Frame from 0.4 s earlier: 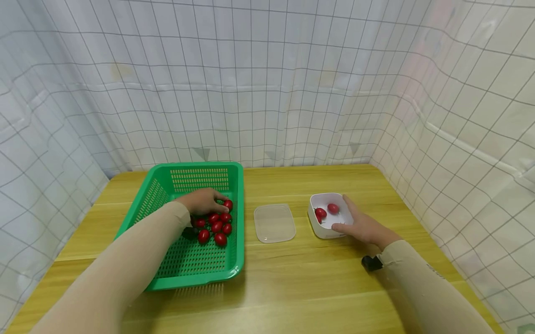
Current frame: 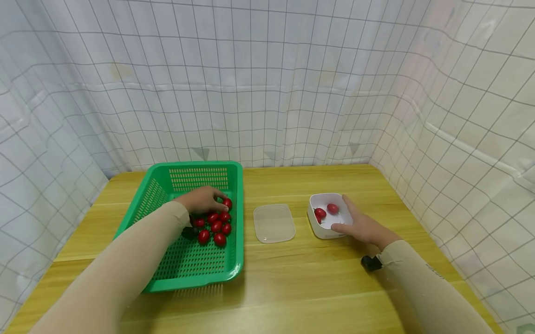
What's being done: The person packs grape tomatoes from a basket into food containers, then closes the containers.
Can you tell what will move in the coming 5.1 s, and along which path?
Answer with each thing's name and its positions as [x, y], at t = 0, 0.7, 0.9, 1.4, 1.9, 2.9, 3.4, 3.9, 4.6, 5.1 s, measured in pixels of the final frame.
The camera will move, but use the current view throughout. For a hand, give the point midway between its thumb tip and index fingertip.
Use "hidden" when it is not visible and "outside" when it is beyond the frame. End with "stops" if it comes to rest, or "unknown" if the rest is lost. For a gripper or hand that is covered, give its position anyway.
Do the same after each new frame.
red grape tomato: [227, 203] [225, 198] [224, 194] [228, 188] [235, 174] [284, 175] [314, 182] [332, 193] [336, 199] [326, 220]
left hand: [222, 207] [219, 201] [219, 198] [222, 191] [228, 180] [278, 179] [306, 186] [324, 197] [328, 201] [334, 198]

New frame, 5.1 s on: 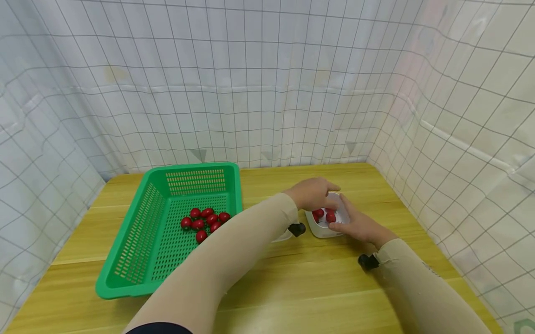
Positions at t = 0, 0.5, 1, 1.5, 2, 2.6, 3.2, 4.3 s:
left hand: [331, 197] [306, 188] [219, 184] [187, 207] [190, 214] [195, 214] [195, 214] [194, 210]

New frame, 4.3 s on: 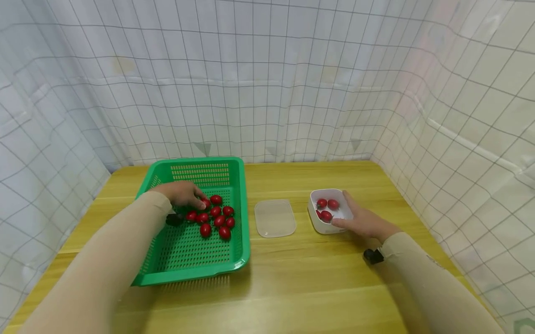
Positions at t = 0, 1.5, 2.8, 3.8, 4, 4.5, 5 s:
red grape tomato: [206, 202] [261, 167] [320, 182] [329, 209] stops
left hand: [199, 203] [254, 171] [312, 186] [326, 189] [320, 184] [258, 169] [212, 185]

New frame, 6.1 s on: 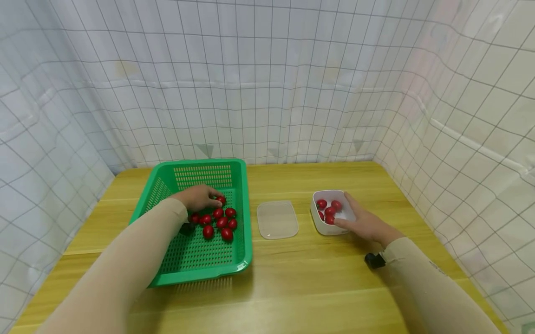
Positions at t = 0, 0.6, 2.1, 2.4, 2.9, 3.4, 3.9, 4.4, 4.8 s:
red grape tomato: [221, 200] [221, 200] [221, 200] [224, 186] [230, 159] [268, 159] [310, 175] [330, 189] [334, 193]
left hand: [216, 203] [215, 203] [215, 200] [218, 189] [225, 160] [264, 162] [304, 179] [324, 192] [327, 193]

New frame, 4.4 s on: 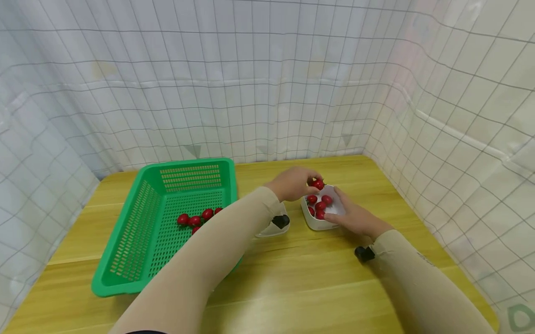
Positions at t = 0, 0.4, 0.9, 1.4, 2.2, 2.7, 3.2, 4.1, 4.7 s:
red grape tomato: [318, 185] [323, 189] [320, 204] stops
red grape tomato: [183, 220] [183, 220] [183, 220] [183, 220] [183, 220] [182, 222] [184, 222] [184, 216] [197, 191]
left hand: [313, 188] [315, 189] [313, 183] [254, 169] [179, 217] [175, 225] [176, 225] [176, 221] [191, 196]

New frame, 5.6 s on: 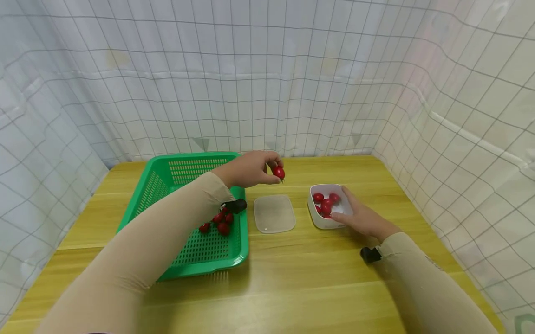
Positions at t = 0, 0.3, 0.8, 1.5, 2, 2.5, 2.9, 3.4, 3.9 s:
red grape tomato: [279, 173] [301, 175] [319, 177] [330, 183] [336, 184] [338, 209] stops
left hand: [273, 177] [295, 179] [312, 180] [323, 187] [329, 185] [320, 176] [268, 167] [208, 192] [210, 209]

